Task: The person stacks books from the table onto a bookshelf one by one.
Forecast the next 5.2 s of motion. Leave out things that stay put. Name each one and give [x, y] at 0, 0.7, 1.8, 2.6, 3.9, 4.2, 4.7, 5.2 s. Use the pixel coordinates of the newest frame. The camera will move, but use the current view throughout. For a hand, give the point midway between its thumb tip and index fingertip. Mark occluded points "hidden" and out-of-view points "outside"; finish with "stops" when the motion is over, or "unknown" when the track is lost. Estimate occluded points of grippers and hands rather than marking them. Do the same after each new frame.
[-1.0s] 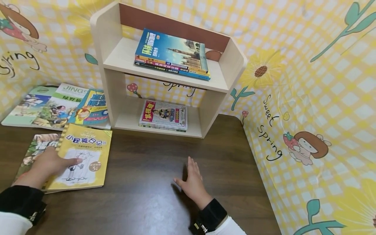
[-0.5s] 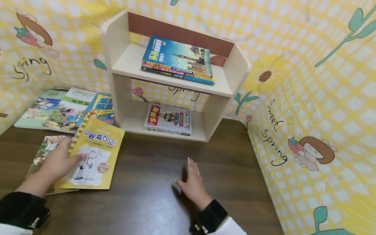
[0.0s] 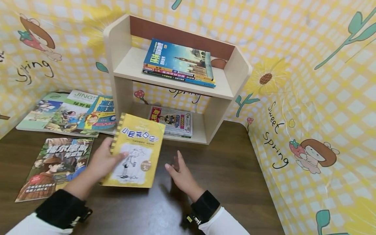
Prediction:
yellow Wimpy Kid diary book: [134, 151] [163, 147] [173, 164] [172, 159] [162, 133] [164, 129] [171, 104] [174, 77]
left hand: [118, 147] [147, 146] [146, 149] [145, 148] [133, 137] [133, 132] [140, 107] [145, 79]
right hand: [168, 156] [174, 149] [184, 155] [183, 147] [186, 143] [187, 139] [195, 118] [198, 97]

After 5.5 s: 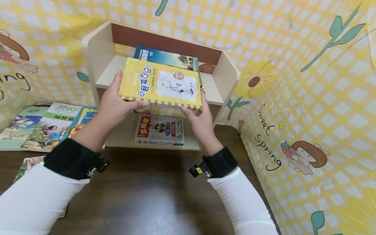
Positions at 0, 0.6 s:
yellow Wimpy Kid diary book: [162, 83] [163, 71]
left hand: [132, 84] [140, 76]
right hand: [187, 98] [185, 85]

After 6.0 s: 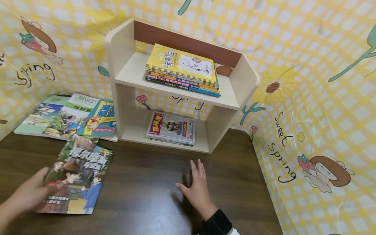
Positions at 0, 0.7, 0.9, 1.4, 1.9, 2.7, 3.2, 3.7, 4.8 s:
Sherlock Holmes cartoon book: [77, 176] [153, 166] [160, 160] [165, 155] [166, 159] [167, 171] [169, 178] [170, 179] [162, 153]
left hand: [58, 176] [133, 168] [142, 164] [148, 160] [148, 161] [139, 162] [139, 169] [142, 167] [136, 153]
right hand: [179, 170] [176, 161] [177, 159] [178, 157] [179, 154] [183, 160] [182, 162] [182, 163] [181, 149]

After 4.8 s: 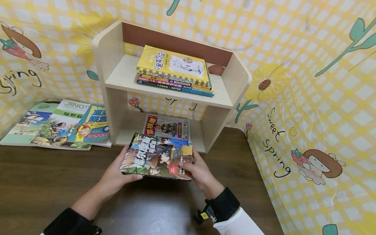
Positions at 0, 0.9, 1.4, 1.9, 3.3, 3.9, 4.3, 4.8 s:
Sherlock Holmes cartoon book: [158, 157] [157, 150] [159, 148] [161, 145] [166, 132] [166, 131] stops
left hand: [131, 157] [133, 152] [135, 150] [138, 147] [144, 136] [145, 133] stops
right hand: [177, 151] [175, 154] [174, 154] [174, 152] [176, 142] stops

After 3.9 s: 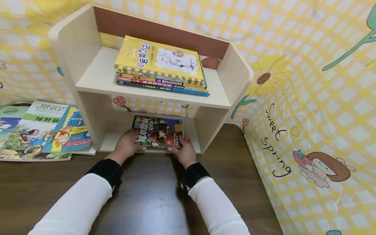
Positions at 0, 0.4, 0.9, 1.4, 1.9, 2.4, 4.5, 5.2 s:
Sherlock Holmes cartoon book: [157, 133] [158, 130] [158, 128] [157, 127] [156, 130] [157, 148] stops
blue book with yellow title panel: [69, 131] [69, 131] [69, 131] [69, 131] [69, 131] [69, 131] hidden [49, 181]
left hand: [133, 137] [134, 136] [135, 136] [135, 136] [136, 137] [111, 152] unknown
right hand: [170, 141] [170, 141] [169, 141] [169, 140] [169, 142] [174, 147] [156, 196] [157, 181]

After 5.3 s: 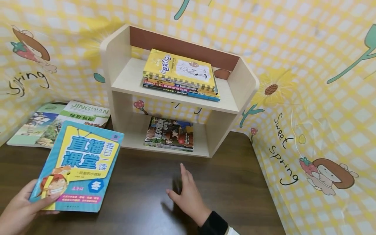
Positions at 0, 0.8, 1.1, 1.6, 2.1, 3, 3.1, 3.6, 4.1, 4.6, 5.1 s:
blue book with yellow title panel: [79, 166] [156, 164] [157, 160] [158, 166] [154, 183] [158, 188] [158, 186] [161, 183] [162, 177] [164, 159] [166, 136]
left hand: [58, 181] [133, 177] [138, 174] [138, 175] [129, 161] [132, 169] [133, 171] [133, 174] [134, 171] [131, 160] [128, 142]
right hand: [169, 175] [168, 166] [170, 166] [173, 167] [171, 174] [174, 172] [175, 171] [181, 164] [188, 155] [193, 151] [197, 147]

